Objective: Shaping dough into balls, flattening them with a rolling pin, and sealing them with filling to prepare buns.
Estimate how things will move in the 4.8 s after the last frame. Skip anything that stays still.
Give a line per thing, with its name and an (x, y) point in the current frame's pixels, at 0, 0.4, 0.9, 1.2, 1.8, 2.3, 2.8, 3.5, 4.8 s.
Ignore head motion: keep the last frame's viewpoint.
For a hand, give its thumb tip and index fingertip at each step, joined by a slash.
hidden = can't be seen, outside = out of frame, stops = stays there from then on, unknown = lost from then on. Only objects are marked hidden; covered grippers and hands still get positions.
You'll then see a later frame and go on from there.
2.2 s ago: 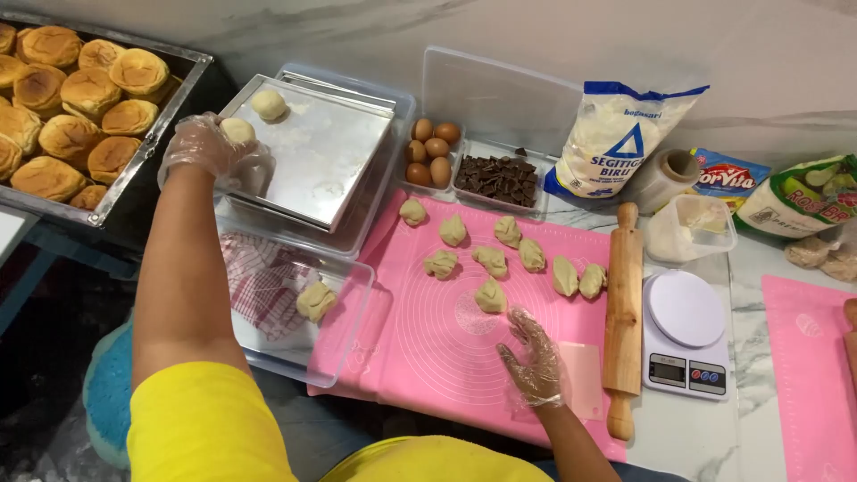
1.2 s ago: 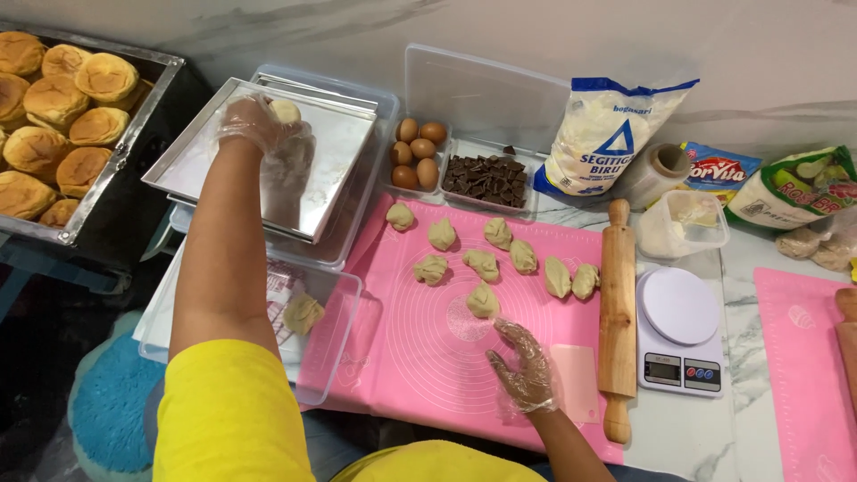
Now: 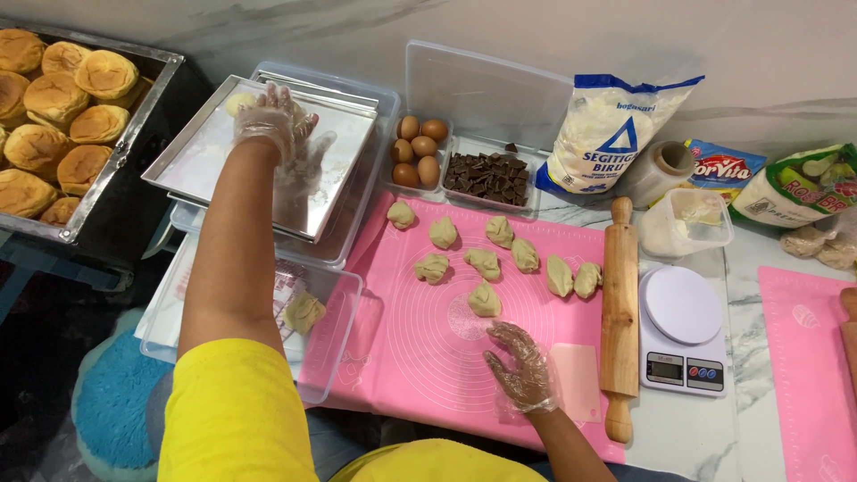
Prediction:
small lumpy dough piece: (431, 268) (431, 268) (431, 268) (425, 273) (392, 255) (504, 389) (506, 396) (549, 399) hidden
left hand: (303, 142)/(314, 113) (304, 119)/(290, 68) (437, 354)/(437, 333) (440, 301)/(431, 263) (406, 260)/(398, 244) (496, 381)/(530, 392) (510, 402)/(521, 393) (475, 357)/(485, 343) (460, 380)/(495, 338)
right hand: (485, 356)/(490, 330) (490, 350)/(500, 325) (547, 336)/(549, 327) (538, 331)/(538, 321) (497, 343)/(499, 325) (470, 400)/(489, 375) (524, 430)/(521, 421) (529, 378)/(536, 380) (512, 403)/(510, 388)

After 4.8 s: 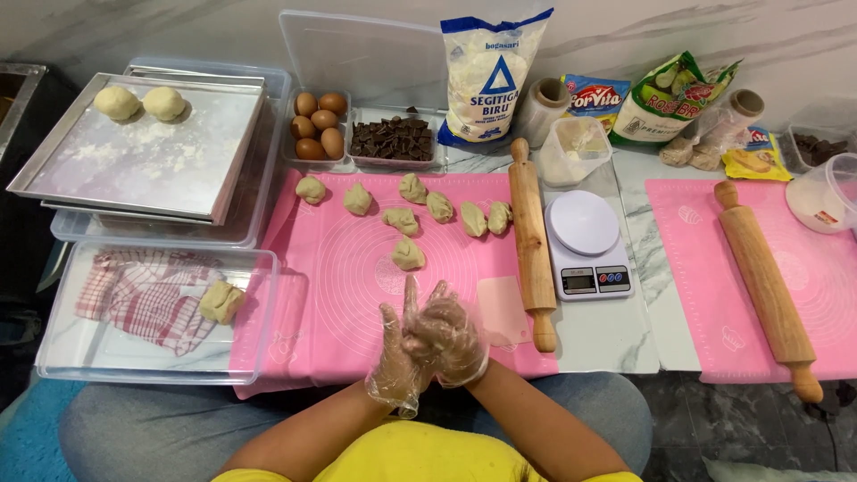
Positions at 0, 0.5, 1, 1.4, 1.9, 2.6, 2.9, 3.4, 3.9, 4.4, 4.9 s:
left hand: (381, 305)/(414, 270) (418, 301)/(427, 272) (410, 308)/(425, 269) (377, 291)/(369, 262) (376, 301)/(366, 262) (375, 293)/(363, 262) stops
right hand: (441, 326)/(435, 311) (415, 326)/(422, 283) (412, 352)/(407, 332) (415, 302)/(419, 278) (376, 348)/(374, 297) (430, 293)/(434, 256) (388, 339)/(386, 287) (385, 322)/(392, 270) (394, 304)/(402, 257) stops

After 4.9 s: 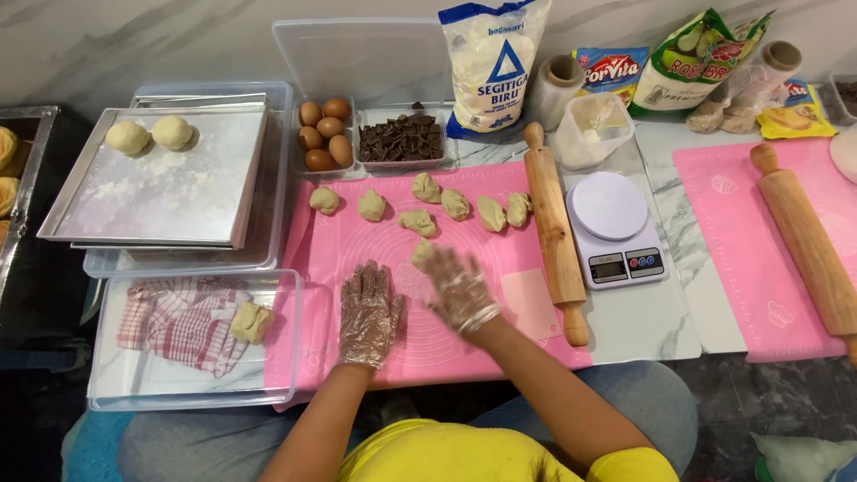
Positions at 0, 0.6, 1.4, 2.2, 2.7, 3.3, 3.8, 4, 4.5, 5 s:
right hand: (417, 305)/(423, 259) (448, 272)/(455, 241) (446, 293)/(438, 282) (456, 296)/(446, 270) (452, 286)/(462, 277) (433, 297)/(455, 301) (432, 285)/(459, 294) (451, 288)/(462, 288) (419, 312)/(420, 266) (426, 297)/(436, 253)

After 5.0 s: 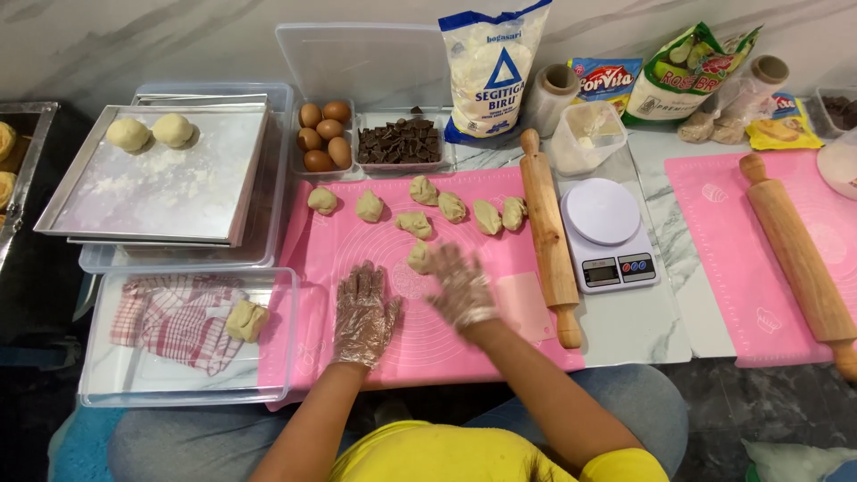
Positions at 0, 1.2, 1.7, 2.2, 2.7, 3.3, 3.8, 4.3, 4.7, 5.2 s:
right hand: (422, 296)/(433, 252) (417, 313)/(431, 262) (430, 300)/(443, 261) (449, 283)/(446, 274) (425, 293)/(433, 255) (418, 305)/(424, 259) (424, 294)/(435, 250) (444, 299)/(442, 276) (453, 269)/(450, 240) (429, 285)/(442, 242)

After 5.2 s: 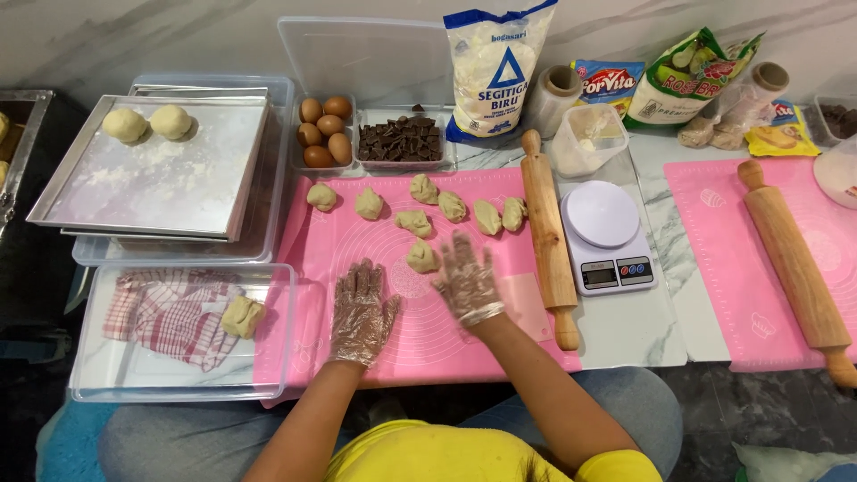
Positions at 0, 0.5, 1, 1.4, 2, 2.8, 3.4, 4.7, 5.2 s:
right hand: (427, 286)/(440, 242) (436, 280)/(455, 237) (431, 285)/(455, 238) (425, 293)/(442, 244) (422, 302)/(441, 251) (432, 293)/(445, 272) (419, 292)/(419, 257) (413, 302)/(418, 260) (436, 301)/(438, 283)

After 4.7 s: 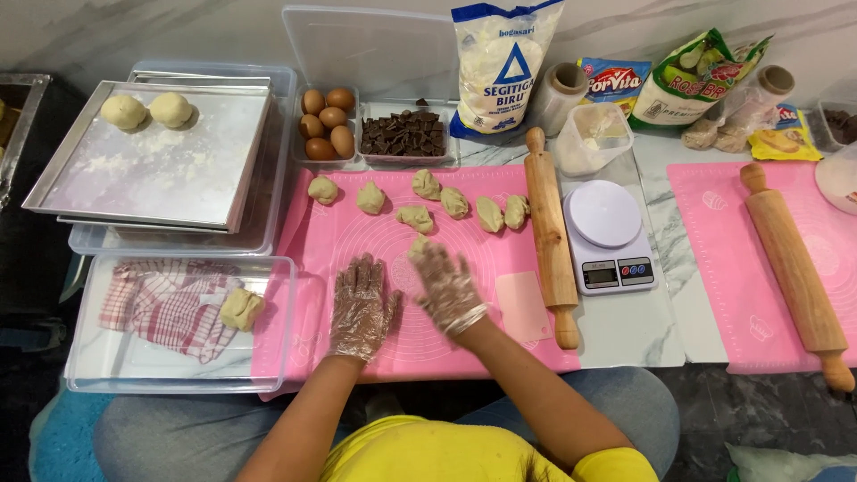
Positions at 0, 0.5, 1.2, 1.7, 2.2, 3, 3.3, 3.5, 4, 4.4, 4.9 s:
right hand: (414, 298)/(420, 256) (437, 297)/(439, 279) (443, 275)/(453, 273) (415, 294)/(421, 250) (431, 274)/(445, 234) (419, 299)/(419, 293) (420, 308)/(415, 269) (418, 298)/(424, 258) (430, 304)/(430, 281) (451, 279)/(447, 254) (441, 271)/(457, 235)

